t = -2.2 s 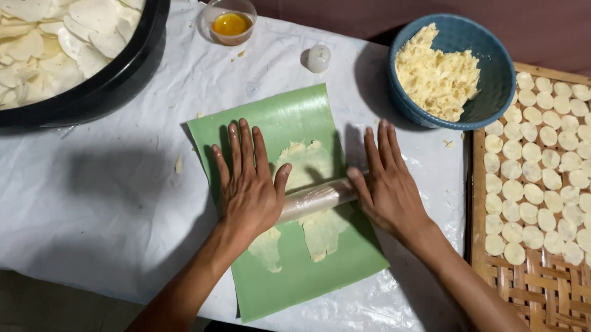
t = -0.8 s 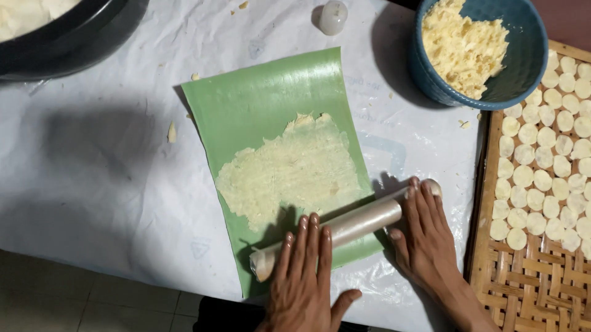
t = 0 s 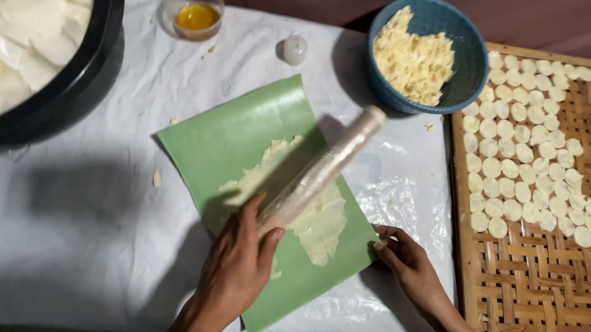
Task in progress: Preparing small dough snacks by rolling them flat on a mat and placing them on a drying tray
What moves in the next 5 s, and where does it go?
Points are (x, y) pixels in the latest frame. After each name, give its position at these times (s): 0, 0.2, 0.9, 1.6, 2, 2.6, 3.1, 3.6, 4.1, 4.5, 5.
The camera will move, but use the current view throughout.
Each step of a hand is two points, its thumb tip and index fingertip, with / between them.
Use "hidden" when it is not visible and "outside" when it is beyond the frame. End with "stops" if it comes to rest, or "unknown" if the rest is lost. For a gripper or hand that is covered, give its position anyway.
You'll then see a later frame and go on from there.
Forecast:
plastic-wrapped rolling pin: (314, 180) (260, 144) (231, 79) (236, 80) (235, 84) (235, 87) (233, 89) (232, 89) (231, 87) (234, 94) (231, 85)
green mat: (272, 198) (275, 191) (293, 178) stops
flattened dough sheet: (286, 201) (290, 192) (303, 177) stops
left hand: (278, 234)/(260, 195) (233, 211)/(223, 181) (252, 139)/(231, 119) (256, 142)/(236, 121) (258, 145)/(237, 129) stops
right hand: (379, 248)/(372, 233) (381, 215)/(367, 207) (436, 79)/(442, 82) (412, 68)/(410, 64) (375, 66)/(379, 60) (398, 46)/(400, 29) (400, 53)/(398, 43) (402, 76)/(400, 70) (418, 87)/(408, 56) (399, 72)/(397, 57) (394, 81)/(393, 72)

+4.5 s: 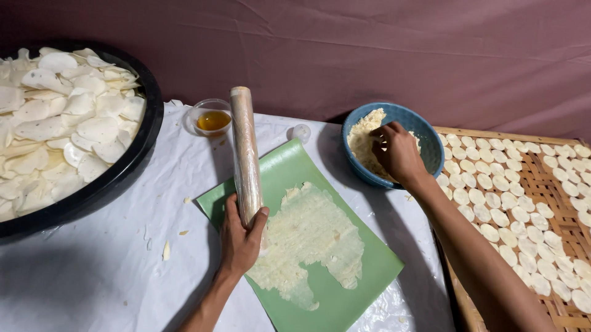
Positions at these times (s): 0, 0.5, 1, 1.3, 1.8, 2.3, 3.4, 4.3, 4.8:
plastic-wrapped rolling pin: (248, 168) (246, 162) (241, 165) (242, 165) (234, 146) (283, 234) (279, 255) (278, 242) (277, 245)
green mat: (299, 240) (299, 240) (299, 240) (299, 240) (295, 241) (287, 236) (281, 232) stops
flattened dough sheet: (307, 242) (307, 242) (307, 242) (307, 242) (299, 239) (287, 243) (279, 236) stops
small dough lump: hidden hidden (277, 260) (276, 260) (266, 256) (266, 256) (266, 256) (272, 268) (265, 267)
left hand: (267, 211)/(248, 200) (268, 210)/(246, 198) (258, 215)/(239, 199) (259, 214)/(240, 199) (243, 212)/(225, 180) (222, 273)/(244, 229) (252, 261)/(235, 229) (249, 241)/(235, 216) (250, 247)/(241, 220)
right hand: (376, 146)/(373, 136) (372, 154)/(370, 147) (305, 275)/(296, 264) (309, 295)/(292, 258) (365, 250)/(377, 228) (363, 256)/(367, 234) (292, 239)/(299, 197) (294, 281)/(293, 270) (287, 289)/(279, 267)

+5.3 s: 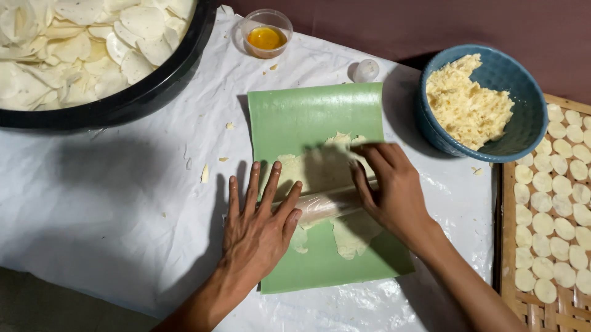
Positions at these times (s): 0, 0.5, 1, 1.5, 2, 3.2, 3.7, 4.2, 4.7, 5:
plastic-wrapped rolling pin: (323, 205) (320, 217) (319, 216) (331, 224) (338, 248) (348, 257) (307, 123) (297, 123) stops
left hand: (300, 214)/(300, 182) (301, 241)/(302, 200) (290, 180)/(270, 148) (301, 220)/(292, 179) (312, 262)/(295, 222) (303, 289)/(292, 231) (296, 159)/(294, 153) (289, 158)/(287, 160) stops
right hand: (356, 175)/(351, 153) (333, 191)/(347, 143) (332, 179)/(350, 130) (350, 212)/(358, 171) (370, 254)/(375, 213) (485, 211)/(487, 196) (458, 98)/(456, 95) (466, 98)/(481, 87) (454, 98)/(455, 89) (455, 104)/(457, 96)

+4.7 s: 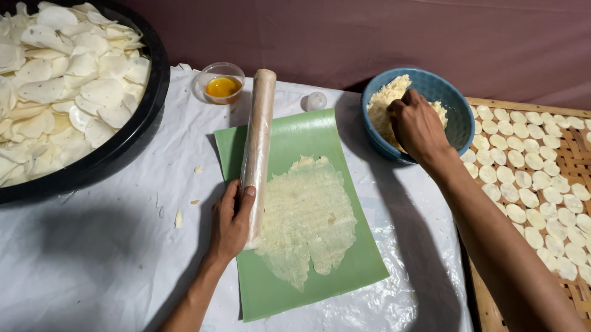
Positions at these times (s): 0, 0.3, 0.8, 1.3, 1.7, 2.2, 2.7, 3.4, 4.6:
plastic-wrapped rolling pin: (256, 157) (255, 157) (255, 156) (255, 155) (305, 190) (305, 225) (307, 240) (311, 247) (317, 265)
left hand: (253, 191)/(253, 191) (252, 191)/(252, 190) (251, 191)/(251, 191) (249, 191)/(251, 183) (269, 236)/(269, 193) (263, 255)/(281, 222) (289, 252)/(272, 214) (291, 245)/(272, 214) (295, 262)/(275, 225)
right hand: (391, 119)/(390, 111) (393, 123)/(393, 117) (392, 121)/(393, 114) (309, 249)/(306, 236) (312, 261)/(302, 238) (324, 190)/(327, 178) (325, 230)/(340, 185) (335, 251)/(352, 202) (340, 246)/(353, 194)

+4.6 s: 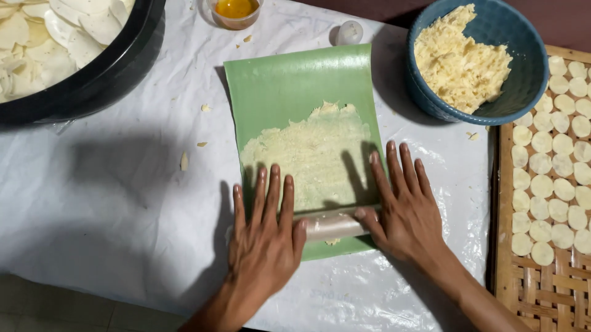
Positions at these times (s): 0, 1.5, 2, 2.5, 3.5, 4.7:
plastic-wrapped rolling pin: (328, 225) (329, 215) (341, 268) (330, 225) (287, 176) hidden
left hand: (304, 219)/(286, 177) (317, 228)/(288, 178) (318, 302)/(306, 277) (253, 259)/(257, 245) (275, 216)/(269, 197) unknown
right hand: (356, 208)/(380, 151) (363, 208)/(377, 155) (386, 302)/(388, 253) (418, 243)/(411, 230) (447, 59)/(458, 70) (488, 62)/(497, 51)

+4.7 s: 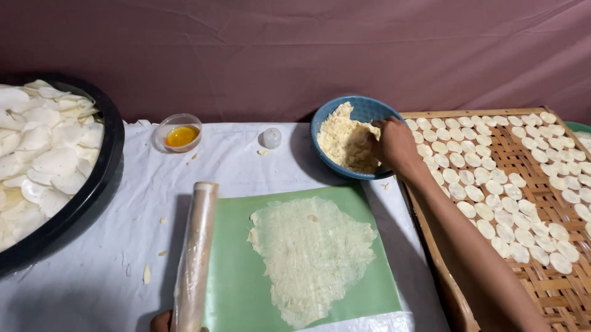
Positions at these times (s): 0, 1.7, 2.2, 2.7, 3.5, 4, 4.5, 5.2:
plastic-wrapped rolling pin: hidden hidden hidden (211, 276) (222, 271) (222, 268) (215, 264) (235, 217)
small dough lump: hidden hidden hidden (364, 107) (242, 223) (246, 219) (249, 220) (252, 229)
right hand: (371, 136)/(373, 128) (341, 130)/(351, 123) (348, 118)/(350, 128) (367, 107)/(369, 117) (248, 228)/(250, 222) (259, 221)/(249, 216) (266, 234)/(253, 216) (272, 246)/(261, 236)

